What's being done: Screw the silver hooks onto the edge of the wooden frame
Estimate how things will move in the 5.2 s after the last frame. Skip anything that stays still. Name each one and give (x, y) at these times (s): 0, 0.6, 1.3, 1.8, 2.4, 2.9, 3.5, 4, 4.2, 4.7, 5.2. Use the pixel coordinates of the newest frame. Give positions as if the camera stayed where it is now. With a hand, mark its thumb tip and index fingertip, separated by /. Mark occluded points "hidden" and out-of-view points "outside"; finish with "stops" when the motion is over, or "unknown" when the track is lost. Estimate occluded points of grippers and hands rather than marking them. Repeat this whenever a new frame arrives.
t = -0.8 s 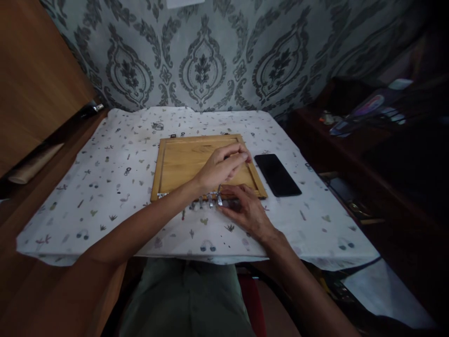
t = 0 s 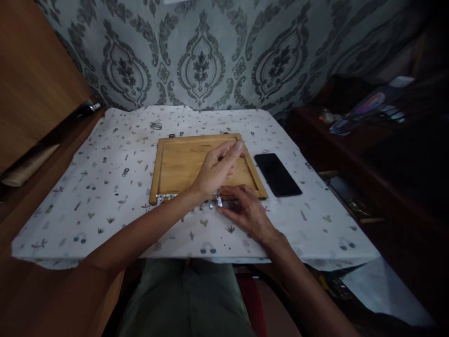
small yellow and black screwdriver: (221, 162) (221, 159) (221, 155) (226, 168) (232, 166) (226, 159) (218, 157) (221, 158) (224, 159) (224, 159) (219, 157)
left hand: (245, 137)/(241, 159) (260, 147)/(253, 166) (241, 138)/(237, 152) (271, 155)/(251, 171) (278, 162)/(250, 175) (267, 152)/(242, 166) (253, 148)/(234, 164) (255, 147)/(236, 164) (260, 148)/(239, 166) (259, 148)/(238, 167) (254, 146)/(234, 164)
right hand: (218, 207)/(219, 190) (219, 206)/(218, 190) (219, 206)/(219, 189) (219, 207)/(220, 190) (219, 206)/(220, 193) (218, 206)/(220, 190) (218, 207)/(219, 189) (218, 207)/(219, 191) (218, 207)/(219, 190) (219, 206)/(222, 182) (218, 207)/(221, 181)

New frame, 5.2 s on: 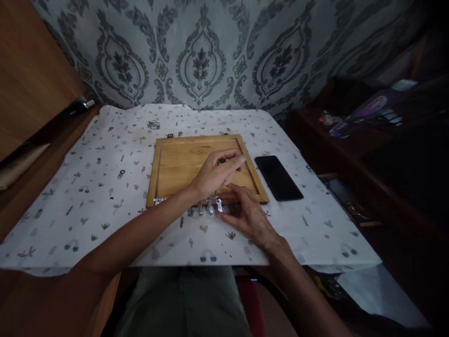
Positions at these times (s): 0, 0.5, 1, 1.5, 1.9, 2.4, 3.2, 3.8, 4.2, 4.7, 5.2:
small yellow and black screwdriver: (222, 163) (222, 163) (225, 165) (233, 167) (235, 172) hidden hidden hidden (232, 181) (223, 161) (216, 173)
left hand: (260, 152)/(237, 170) (259, 154)/(237, 170) (261, 151)/(240, 170) (277, 158)/(247, 175) (273, 160)/(251, 183) (259, 141)/(248, 164) (282, 159)/(259, 180) (280, 178)/(258, 189) (265, 175)/(263, 181) (240, 160)/(241, 165) (223, 174)/(228, 178)
right hand: (218, 212)/(221, 185) (218, 212)/(220, 187) (219, 211)/(220, 188) (219, 211)/(219, 194) (219, 210)/(220, 198) (219, 211)/(219, 191) (217, 211)/(220, 197) (217, 212)/(219, 197) (218, 212)/(218, 196) (217, 212)/(219, 190) (218, 213)/(219, 191)

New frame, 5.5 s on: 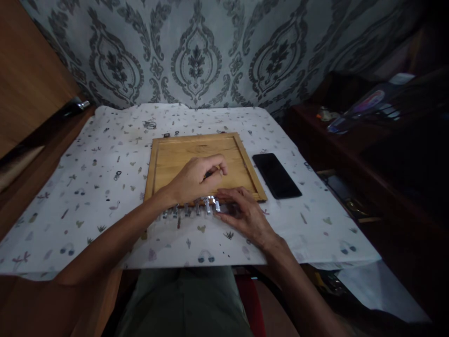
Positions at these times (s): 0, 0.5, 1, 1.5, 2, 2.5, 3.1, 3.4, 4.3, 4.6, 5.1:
small yellow and black screwdriver: (211, 173) (209, 171) (209, 168) (217, 164) (221, 167) (227, 169) (233, 165) (233, 165) (233, 166) (232, 164) (232, 169)
left hand: (219, 175)/(224, 178) (216, 173)/(223, 176) (228, 165)/(229, 171) (242, 158)/(243, 164) (244, 161)/(245, 166) (249, 167)/(254, 173) (260, 154)/(250, 166) (272, 155)/(258, 173) (270, 155)/(252, 167) (268, 151)/(253, 166) (276, 163)/(260, 175)

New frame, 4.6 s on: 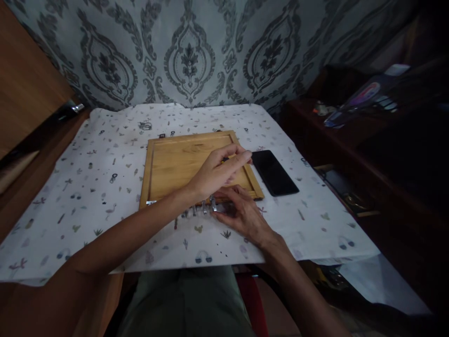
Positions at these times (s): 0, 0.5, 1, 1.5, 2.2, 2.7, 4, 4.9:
small yellow and black screwdriver: (224, 163) (224, 168) (225, 169) (225, 167) (224, 168) (220, 165) (221, 176) (219, 164)
left hand: (259, 149)/(246, 165) (267, 161)/(252, 174) (265, 169)/(250, 180) (266, 158)/(246, 172) (268, 172)/(244, 184) (262, 153)/(239, 166) (256, 155)/(244, 163) (262, 149)/(240, 163)

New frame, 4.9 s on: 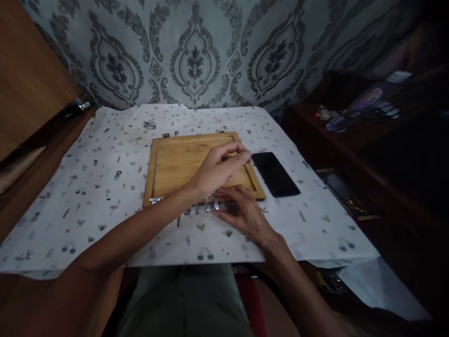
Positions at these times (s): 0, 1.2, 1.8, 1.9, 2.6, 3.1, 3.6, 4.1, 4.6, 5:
small yellow and black screwdriver: (224, 163) (213, 161) (217, 163) (218, 164) (196, 158) (145, 164) (142, 169) (142, 170) (140, 171) (129, 168)
left hand: (268, 149)/(245, 162) (252, 150)/(235, 163) (259, 154)/(239, 166) (259, 153)/(239, 167) (231, 140)/(222, 155) (155, 131)/(155, 148) (138, 133)/(142, 149) (140, 136)/(142, 151) (136, 136)/(140, 152) (124, 131)/(126, 146)
right hand: (214, 209)/(213, 191) (215, 209)/(214, 192) (216, 209)/(215, 190) (216, 209)/(216, 191) (249, 189)/(248, 199) (229, 195)/(219, 181) (223, 196)/(213, 183) (222, 197)/(211, 184) (242, 188)/(231, 188) (268, 194)/(264, 218)

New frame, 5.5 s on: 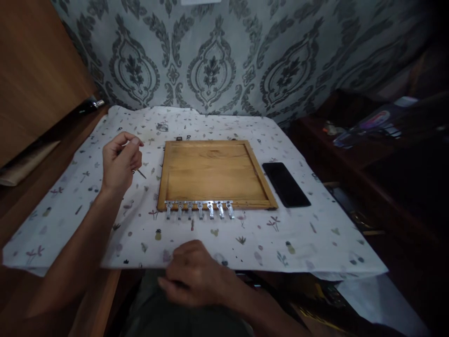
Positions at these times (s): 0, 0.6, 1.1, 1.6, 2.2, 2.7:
small yellow and black screwdriver: (136, 168) (131, 172) (127, 170) (128, 172) (113, 155) (160, 154)
left hand: (142, 137)/(138, 148) (139, 146)/(136, 154) (139, 152)/(138, 159) (139, 154)/(140, 160) (126, 137)/(125, 146) (168, 153)/(161, 158)
right hand: (157, 280)/(176, 290) (119, 278)/(139, 277) (166, 249)/(180, 264) (176, 233)/(178, 247) stops

